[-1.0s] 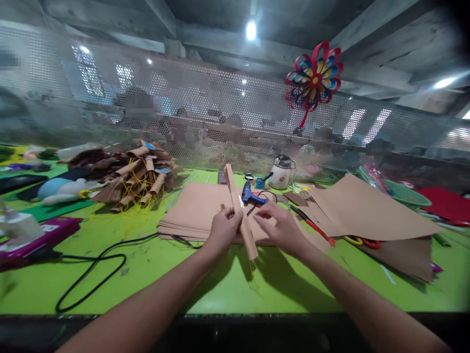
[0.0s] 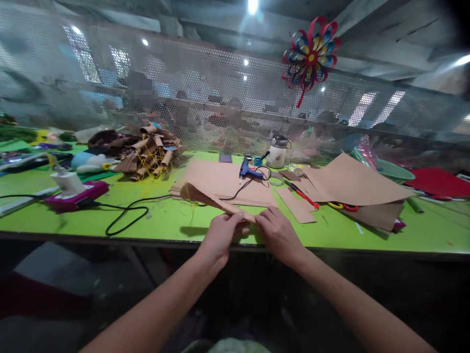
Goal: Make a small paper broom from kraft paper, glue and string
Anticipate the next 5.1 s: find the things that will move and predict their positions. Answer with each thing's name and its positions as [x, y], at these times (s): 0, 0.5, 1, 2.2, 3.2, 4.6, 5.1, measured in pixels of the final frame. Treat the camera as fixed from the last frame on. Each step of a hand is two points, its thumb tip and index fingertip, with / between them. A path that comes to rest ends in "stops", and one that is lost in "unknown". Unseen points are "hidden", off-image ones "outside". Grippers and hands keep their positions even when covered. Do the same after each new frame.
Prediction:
kraft paper broom with yellow string: [224, 207] [222, 224] [221, 228] [224, 225] stops
left hand: [247, 213]/[248, 216] [231, 229]/[236, 223] [228, 235]/[232, 231] [229, 230]/[234, 223] [226, 225]/[230, 222] [249, 248]/[241, 221] [250, 246]/[241, 219]
right hand: [261, 223]/[255, 225] [259, 231]/[253, 234] [256, 232]/[251, 232] [265, 227]/[260, 229] [262, 218]/[263, 224] [262, 220]/[264, 226] [266, 213]/[262, 217]

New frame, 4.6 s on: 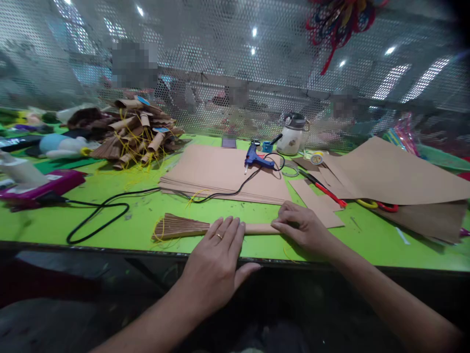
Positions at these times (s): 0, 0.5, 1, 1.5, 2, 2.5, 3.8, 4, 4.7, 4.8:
kraft paper broom with yellow string: [222, 228] [223, 227] [222, 226] [220, 222] [221, 220] stops
left hand: [256, 264]/[246, 225] [258, 263]/[246, 223] [258, 256]/[245, 221] [264, 251]/[245, 213] [261, 261]/[246, 220] [257, 254]/[248, 219] [228, 221]/[234, 226] [229, 220]/[232, 223] [236, 220]/[238, 225] [237, 223]/[240, 227]
right hand: [275, 224]/[277, 232] [281, 216]/[274, 220] [266, 258]/[258, 226] [262, 247]/[257, 217] [259, 249]/[256, 217] [259, 248]/[257, 216] [262, 222]/[261, 227] [263, 222]/[266, 227] [270, 226]/[267, 228] [273, 228]/[266, 230]

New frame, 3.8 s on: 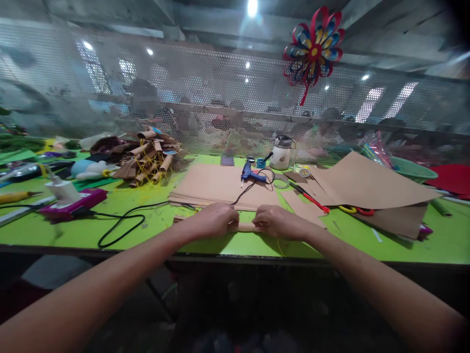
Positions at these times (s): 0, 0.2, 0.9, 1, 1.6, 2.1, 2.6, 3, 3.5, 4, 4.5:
kraft paper broom with yellow string: [226, 225] [226, 224] [224, 224] [224, 226] [222, 230] stops
left hand: [228, 226]/[233, 230] [229, 226]/[231, 228] [235, 225]/[236, 229] [235, 227]/[238, 231] [229, 238]/[241, 235] [239, 246]/[241, 234] [240, 248]/[242, 233] [241, 249]/[241, 233] [240, 247]/[240, 231] stops
right hand: [256, 227]/[256, 231] [257, 226]/[260, 231] [263, 230]/[260, 232] [266, 231]/[260, 234] [269, 237]/[255, 230] [255, 247]/[251, 231] [247, 257]/[245, 230] [246, 258]/[246, 230] [246, 257]/[247, 229] [246, 254]/[252, 228] [247, 253]/[255, 227]

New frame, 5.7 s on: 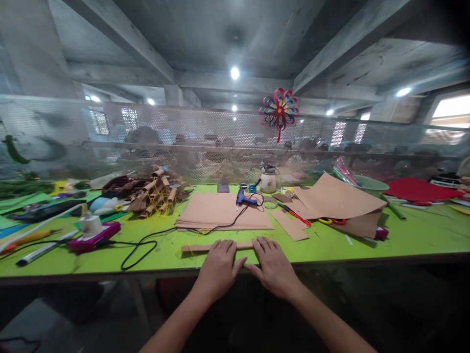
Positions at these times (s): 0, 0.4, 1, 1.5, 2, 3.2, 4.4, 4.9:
kraft paper broom with yellow string: [224, 247] [224, 247] [223, 250] [222, 249] [224, 248] [245, 208] [245, 219] [244, 221]
left hand: [243, 259]/[239, 247] [243, 258]/[239, 248] [239, 257]/[239, 249] [235, 256]/[238, 249] [236, 255]/[238, 249] [251, 212]/[255, 209] [248, 211]/[248, 213] [247, 214]/[250, 216]
right hand: [247, 265]/[252, 242] [247, 264]/[251, 243] [253, 255]/[249, 247] [258, 247]/[256, 252] [257, 246]/[254, 250] [254, 230]/[248, 232] [245, 241]/[242, 249] [242, 242]/[238, 251]

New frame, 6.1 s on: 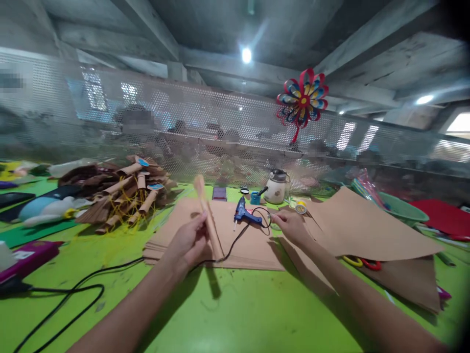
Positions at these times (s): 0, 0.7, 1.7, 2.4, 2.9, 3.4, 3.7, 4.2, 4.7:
kraft paper broom with yellow string: [234, 252] [223, 232] [237, 244] stops
blue hot glue gun: [245, 214] [251, 206] [279, 229] [278, 230] [277, 236] [277, 230] [277, 240] [274, 250] [276, 248]
right hand: [271, 215]/[272, 226] [253, 216]/[251, 210] [281, 234]/[282, 253] [281, 235]/[283, 255] [281, 242]/[282, 261] [281, 236]/[286, 256] [280, 246]/[282, 266] [279, 255]/[278, 270] [280, 256]/[284, 272]

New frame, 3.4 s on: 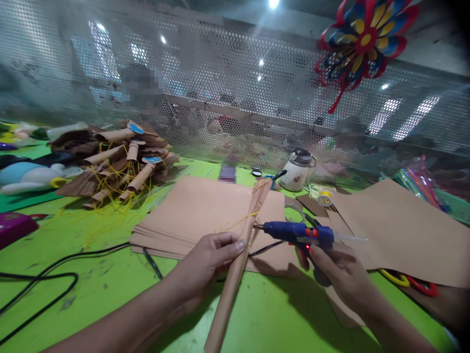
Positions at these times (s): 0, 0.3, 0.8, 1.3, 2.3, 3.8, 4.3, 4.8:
kraft paper broom with yellow string: [241, 251] [239, 248] [236, 249] [236, 247] [235, 246] [233, 241] [232, 240] [233, 244]
blue hot glue gun: [302, 236] [299, 250] [294, 266] [295, 261] [293, 280] [290, 310] [289, 318] [290, 291]
left hand: [250, 244]/[247, 254] [247, 242]/[247, 247] [246, 239]/[246, 244] [246, 241]/[244, 245] [246, 240]/[244, 242] [243, 235]/[240, 239] [242, 235]/[237, 238] [245, 237]/[242, 240]
right hand: [307, 246]/[309, 270] [305, 261]/[302, 283] [303, 275]/[295, 289] [302, 274]/[304, 291] [300, 295]/[302, 303] [297, 329]/[295, 331] [297, 341]/[299, 345] [297, 309]/[294, 308]

